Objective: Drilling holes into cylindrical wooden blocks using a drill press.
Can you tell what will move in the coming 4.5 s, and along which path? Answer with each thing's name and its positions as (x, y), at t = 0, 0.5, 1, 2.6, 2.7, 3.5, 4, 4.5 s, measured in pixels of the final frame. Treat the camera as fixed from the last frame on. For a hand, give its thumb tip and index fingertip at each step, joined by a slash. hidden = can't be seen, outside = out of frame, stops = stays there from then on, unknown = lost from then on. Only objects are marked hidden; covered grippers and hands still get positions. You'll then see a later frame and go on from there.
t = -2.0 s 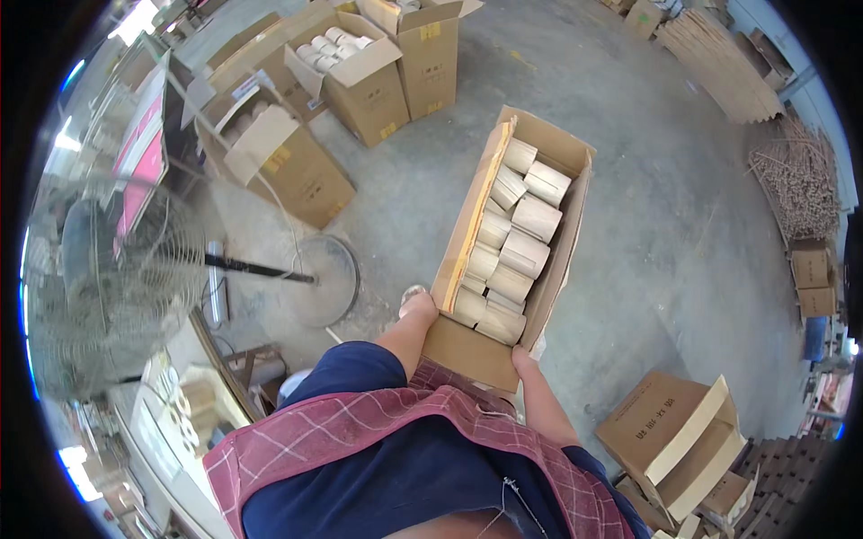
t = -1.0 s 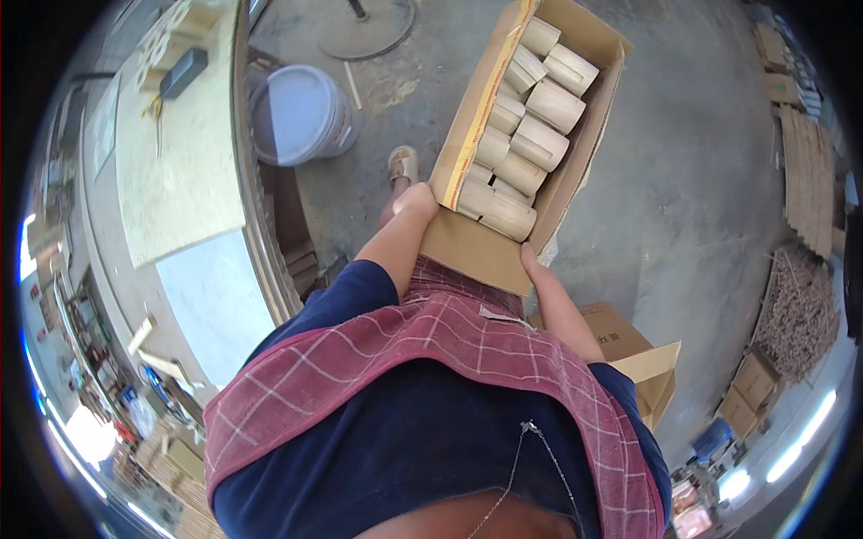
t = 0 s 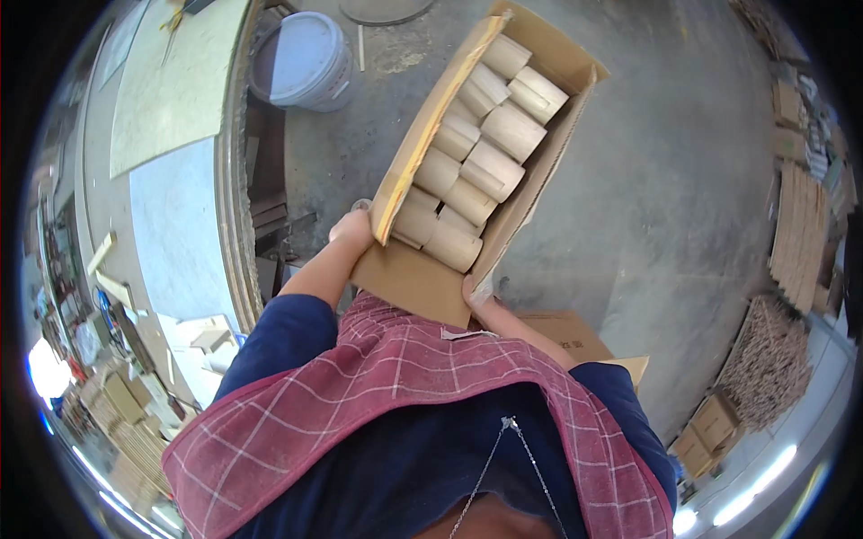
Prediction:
open cardboard box of wooden cylinders: (479, 164) (436, 186) (445, 187) (420, 201) (419, 204) (422, 238) (433, 232) (435, 232)
left hand: (365, 226)/(364, 226) (341, 274)/(342, 264) (392, 301)/(403, 291) (303, 274)/(304, 277) (298, 270)/(298, 273) (316, 303)/(303, 305) (332, 276)/(325, 270) (330, 289)/(326, 275)
right hand: (459, 272)/(453, 269) (508, 235)/(509, 227) (556, 104)/(543, 95) (544, 168)/(554, 166) (544, 176)/(554, 174) (520, 261)/(525, 266) (532, 258)/(535, 258) (535, 259)/(542, 261)

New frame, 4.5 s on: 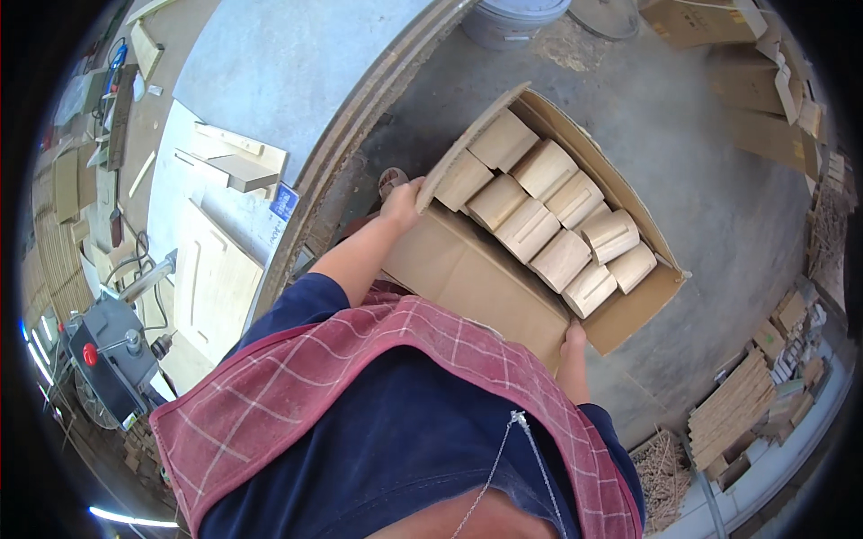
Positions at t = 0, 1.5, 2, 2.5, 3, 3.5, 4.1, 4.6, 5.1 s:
open cardboard box of wooden cylinders: (535, 232) (515, 323) (482, 383) (524, 317) (498, 387) (342, 373) stops
slotted wooden cylinder: (527, 229) (527, 229) (527, 229) (527, 229) (527, 229) (537, 211) (268, 377) (218, 409) (219, 385)
left hand: (422, 196)/(427, 180) (346, 284)/(336, 260) (294, 305)/(293, 292) (307, 340)/(302, 328) (293, 363)/(284, 352) (253, 378)/(243, 373) (259, 406)/(233, 388) (241, 404)/(213, 371) (231, 379)/(223, 365)
right hand: (572, 314)/(571, 319) (585, 300)/(591, 306) (475, 271)/(514, 233) (494, 243)/(509, 230) (491, 239)/(519, 221) (511, 198)/(541, 189) (308, 397)/(293, 346) (264, 401)/(229, 373) (302, 104)/(294, 69)

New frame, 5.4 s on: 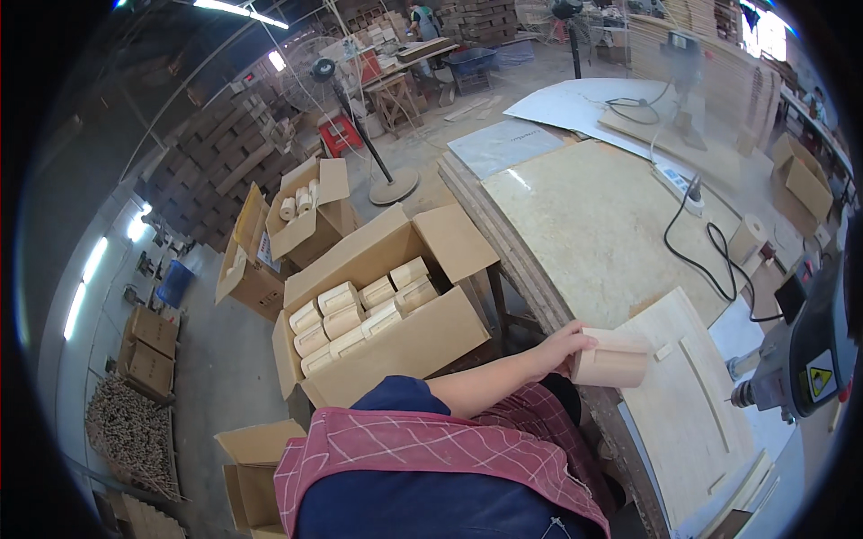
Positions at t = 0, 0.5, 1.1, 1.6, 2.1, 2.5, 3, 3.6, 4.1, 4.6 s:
slotted wooden cylinder: (610, 358) (616, 346) (595, 337) (630, 367) (653, 390) (663, 382) (662, 382) (681, 424) (684, 419) (699, 402)
wooden drilling jig with slotted guide: (735, 512) (735, 512) (735, 512) (668, 478) (681, 460) (683, 460) (682, 462) (683, 475) (685, 473) (707, 457)
left hand: (593, 342)/(595, 336) (604, 356)/(596, 310) (575, 326)/(583, 322) (618, 328)/(618, 337) (634, 380)/(652, 343) (644, 382)/(661, 344) (645, 381)/(661, 339) (662, 426)/(679, 371) (654, 428)/(680, 369) (674, 411)/(697, 356)

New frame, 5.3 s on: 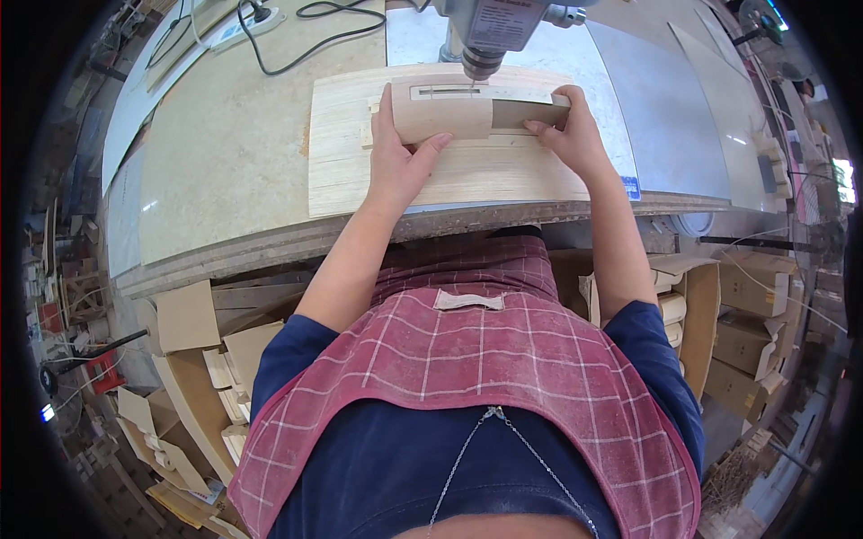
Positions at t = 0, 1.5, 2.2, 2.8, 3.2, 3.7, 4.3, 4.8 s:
slotted wooden cylinder: (442, 109) (441, 106) (442, 106) (448, 108) (476, 105) stops
wooden drilling jig with slotted guide: (519, 115) (522, 112) (521, 114) (528, 114) (551, 115) (550, 116) (539, 115) (550, 115)
drill press feed lever: hidden (590, 31) (583, 54) (610, 2) outside (593, 37) (574, 59) (604, 18)
left hand: (448, 137)/(390, 87) (449, 134)/(389, 85) (448, 136)/(387, 87) (453, 135)/(394, 90) (474, 132)/(420, 88) stops
right hand: (532, 121)/(558, 94) (612, 54)/(610, 80) (583, 93)/(578, 97) outside outside (612, 60)/(609, 67) (567, 104)/(562, 95) (634, 1)/outside

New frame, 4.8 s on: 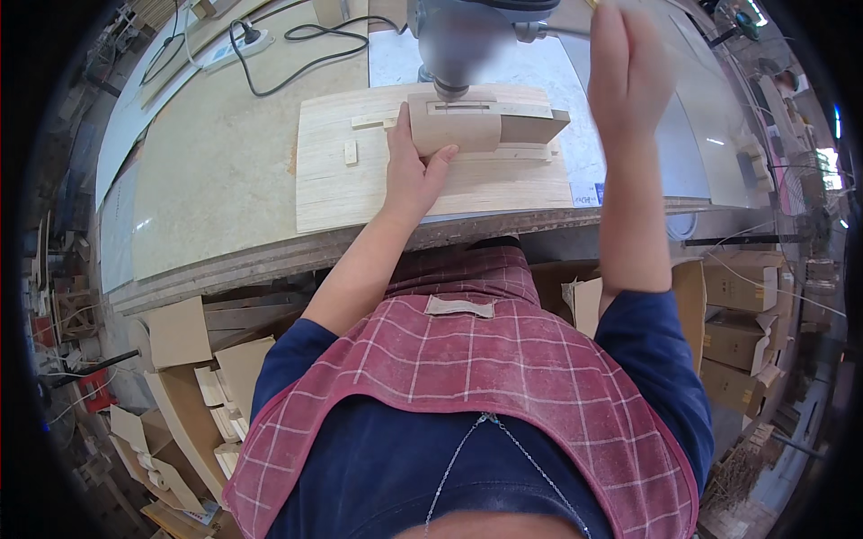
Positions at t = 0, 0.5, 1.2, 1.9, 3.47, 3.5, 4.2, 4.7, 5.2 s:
slotted wooden cylinder: (454, 124) (456, 124) (381, 199) (374, 232) (433, 197) (435, 188) (430, 124) stops
wooden drilling jig with slotted guide: (526, 129) (528, 129) (511, 202) (504, 224) (514, 199) (516, 191) (500, 127) stops
drill press feed lever: (569, 32) (569, 1) hidden hidden hidden hidden hidden hidden hidden
left hand: (455, 150)/(403, 107) (446, 158)/(404, 105) (360, 229)/(331, 169) (339, 212)/(329, 190) (370, 172)/(379, 155) (369, 164)/(378, 147) (418, 151)/(377, 107) (430, 150)/(376, 111) (429, 148)/(375, 110)
right hand: (596, 14)/(595, 13) outside (548, 196)/(549, 173) (549, 226)/(551, 205) (521, 203)/(528, 180) (525, 195)/(532, 172) (504, 126)/(512, 105) (499, 125)/(519, 86) outside

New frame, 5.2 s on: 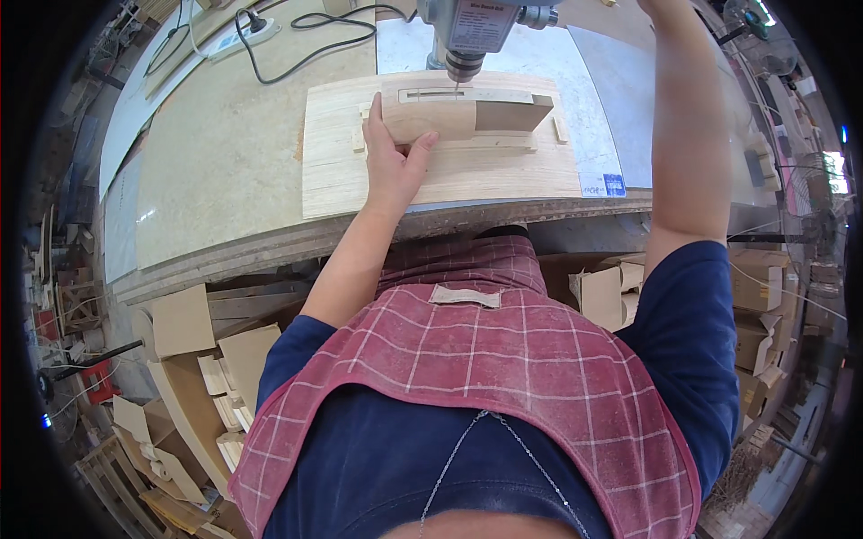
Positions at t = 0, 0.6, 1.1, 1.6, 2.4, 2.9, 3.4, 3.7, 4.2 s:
slotted wooden cylinder: (429, 113) (431, 111) (430, 112) (429, 114) (462, 109) stops
wooden drilling jig with slotted guide: (504, 116) (506, 116) (506, 116) (502, 116) (534, 117) (532, 116) (523, 116) (517, 115) (531, 116)
drill press feed lever: hidden (576, 16) (562, 39) (550, 56) (565, 1) (565, 22) (554, 54) (547, 58) (566, 23)
left hand: (433, 137)/(379, 100) (435, 136)/(380, 98) (434, 135)/(380, 97) (434, 138)/(379, 101) (462, 137)/(405, 96) (466, 136)/(407, 95) (467, 137)/(409, 94) (467, 139)/(409, 96) (458, 137)/(405, 94)
right hand: outside outside/(618, 13) (574, 61)/(576, 77) (536, 93)/(539, 95) outside (588, 10)/(589, 23) (550, 90)/(550, 88) (531, 100)/(535, 92) (578, 18)/(585, 20)

